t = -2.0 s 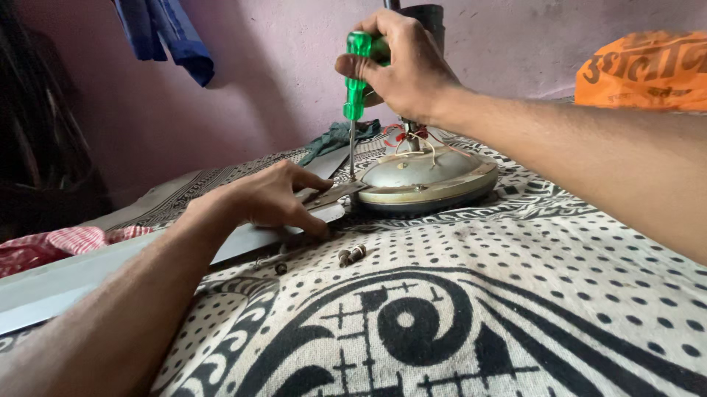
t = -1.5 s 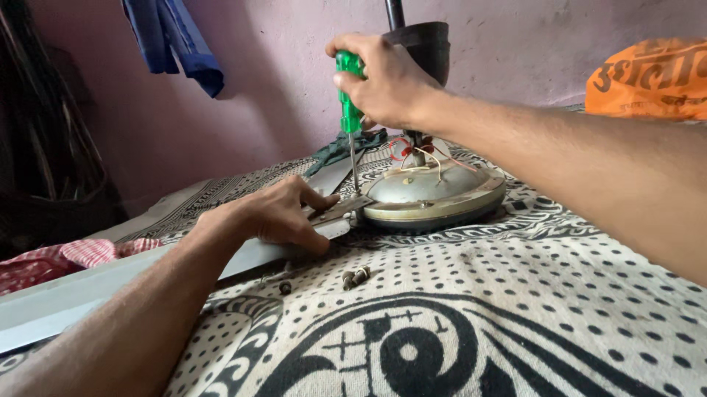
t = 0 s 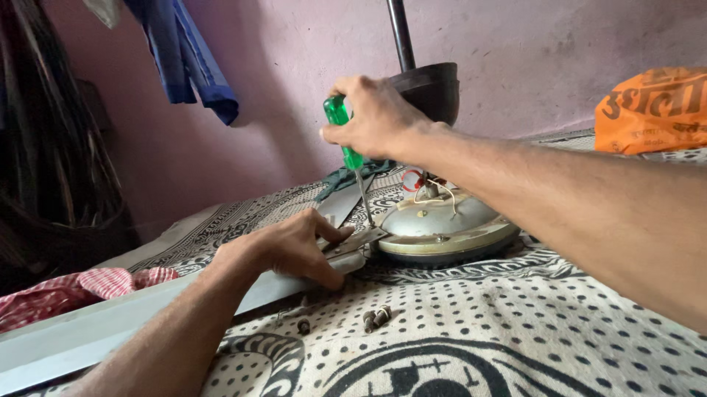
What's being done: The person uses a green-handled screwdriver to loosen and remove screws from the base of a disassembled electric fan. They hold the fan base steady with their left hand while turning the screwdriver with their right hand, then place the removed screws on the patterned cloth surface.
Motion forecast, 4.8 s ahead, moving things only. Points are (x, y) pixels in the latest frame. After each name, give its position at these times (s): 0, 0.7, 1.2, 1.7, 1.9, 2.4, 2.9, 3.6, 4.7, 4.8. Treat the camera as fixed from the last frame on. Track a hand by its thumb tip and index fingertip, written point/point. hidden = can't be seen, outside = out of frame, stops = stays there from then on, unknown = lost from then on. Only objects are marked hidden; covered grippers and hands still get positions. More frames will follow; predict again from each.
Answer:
right hand: (332, 130)/(337, 102) (311, 144)/(331, 120) (332, 129)/(320, 102) (328, 135)/(334, 72) (332, 126)/(331, 99) (324, 128)/(338, 106) (318, 128)/(311, 115) (329, 115)/(325, 112) (333, 121)/(331, 86) (333, 124)/(336, 99)

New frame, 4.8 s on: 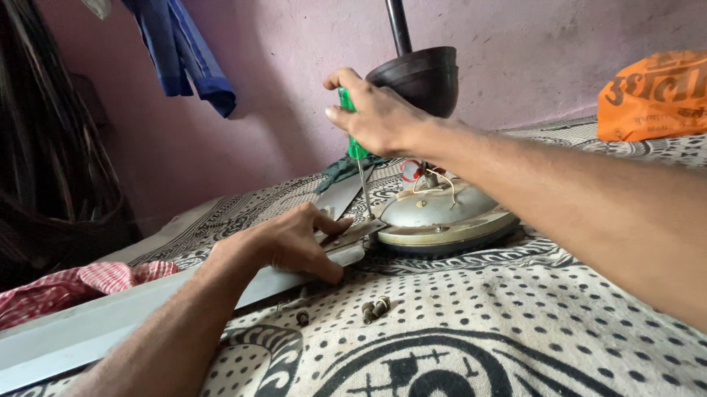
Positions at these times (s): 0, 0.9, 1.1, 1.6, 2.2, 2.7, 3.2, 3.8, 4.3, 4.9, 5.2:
right hand: (329, 112)/(331, 86) (327, 114)/(311, 97) (332, 121)/(331, 96) (331, 116)/(326, 95) (324, 109)/(344, 100) (330, 113)/(315, 99) (327, 115)/(336, 88) (324, 113)/(337, 92) (322, 112)/(314, 86) (327, 125)/(340, 102) (327, 121)/(343, 103)

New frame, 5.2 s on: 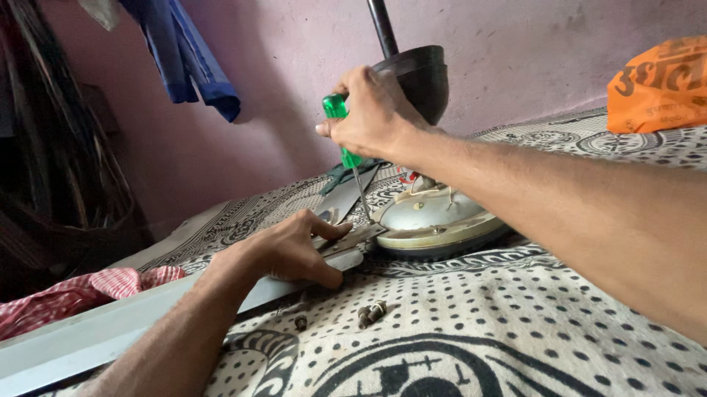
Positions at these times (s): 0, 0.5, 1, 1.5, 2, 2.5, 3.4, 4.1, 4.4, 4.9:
green-handled screwdriver: (350, 157) (348, 155) (354, 158) (357, 159) (351, 158) (346, 155) (351, 164) (349, 143) (356, 135) (361, 156)
left hand: (330, 284)/(344, 232) (327, 284)/(343, 231) (330, 285)/(343, 234) (332, 284)/(343, 232) (329, 283)/(341, 232) (332, 282)/(344, 234) (328, 285)/(346, 233) (333, 285)/(364, 226) (328, 284)/(352, 227) (328, 288)/(360, 233)
right hand: (326, 126)/(341, 108) (331, 118)/(312, 105) (328, 120)/(340, 97) (332, 119)/(348, 92) (330, 121)/(340, 103) (343, 132)/(308, 103) (323, 128)/(326, 104) (328, 95)/(334, 86) (334, 88)/(334, 75) (335, 113)/(323, 99)

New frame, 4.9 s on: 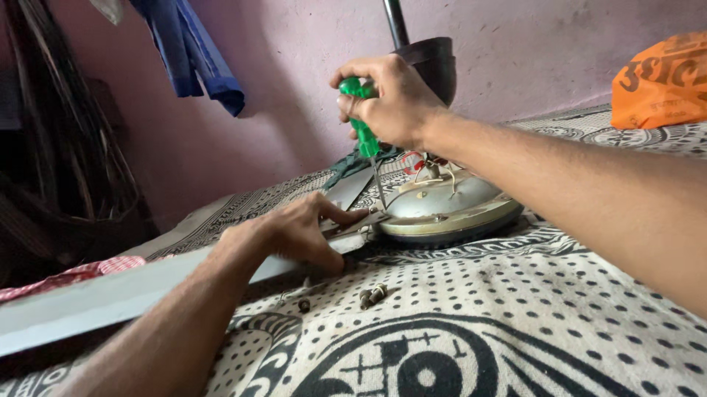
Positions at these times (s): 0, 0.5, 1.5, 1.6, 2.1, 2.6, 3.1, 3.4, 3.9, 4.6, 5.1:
green-handled screwdriver: (367, 142) (369, 143) (395, 150) (393, 147) (315, 164) (306, 239) (310, 259) (315, 229) (347, 168) (380, 170) (384, 173)
long grey fan blade: (160, 280) (165, 269) (162, 283) (164, 282) (141, 300) (97, 322) (96, 320) (97, 319) (120, 310) (144, 293) (139, 294)
small dark screw: (304, 305) (304, 305) (304, 305) (304, 305) (304, 305) (304, 305) (307, 305) (301, 267) hidden hidden hidden
left hand: (332, 271)/(365, 220) (324, 265)/(369, 212) (334, 269)/(360, 212) (333, 270)/(357, 215) (307, 249)/(312, 207) (276, 274)/(290, 241) (283, 282)/(286, 241) (278, 279)/(288, 239) (314, 236)/(318, 203) (332, 244)/(333, 213) (306, 271)/(332, 216)
right hand: (342, 99)/(331, 85) (346, 100)/(337, 87) (372, 73)/(379, 65) (375, 78)/(379, 72) (288, 201)/(290, 178) (299, 292)/(290, 277) (322, 311)/(302, 312) (311, 278)/(304, 269) (338, 207)/(337, 193) (383, 211)/(372, 196) (385, 211)/(380, 202)

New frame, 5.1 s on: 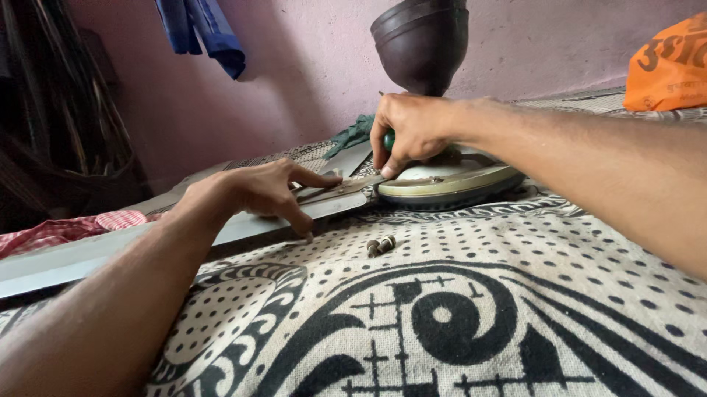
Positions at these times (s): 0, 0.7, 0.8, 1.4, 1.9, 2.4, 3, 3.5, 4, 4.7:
green-handled screwdriver: (390, 140) (388, 139) (388, 139) (386, 143) (389, 142) (386, 145) (385, 147) (385, 148) (381, 153) (391, 137)
long grey fan blade: (133, 244) (131, 225) (135, 224) (135, 234) stops
left hand: (304, 234)/(333, 183) (293, 224)/(334, 183) (294, 222)/(335, 182) (295, 229)/(336, 186) (295, 230)/(336, 188) (301, 233)/(334, 189) stops
right hand: (388, 180)/(383, 170) (380, 172)/(384, 162) (377, 174)/(392, 164) (378, 175)/(396, 159) (381, 173)/(385, 163) (380, 177)/(390, 164) (380, 177)/(399, 165) (381, 182)/(392, 171) (369, 181)/(384, 154) (379, 172)/(371, 167)

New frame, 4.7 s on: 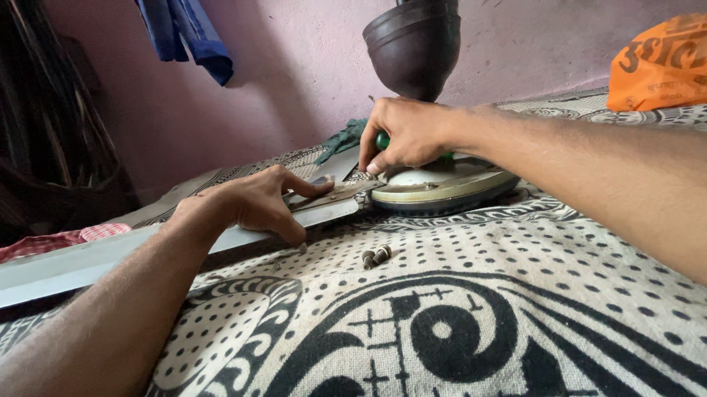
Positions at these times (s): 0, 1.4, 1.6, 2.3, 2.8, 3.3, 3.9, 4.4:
green-handled screwdriver: (382, 141) (380, 141) (380, 141) (379, 144) (379, 142) (377, 148) (374, 154) (374, 157)
right hand: (371, 177)/(363, 172) (371, 179)/(385, 171) (376, 176)/(376, 174) (374, 179)/(372, 175) (377, 179)/(372, 177) (369, 181)/(383, 176) (367, 186)/(385, 175) (383, 179)/(408, 172)

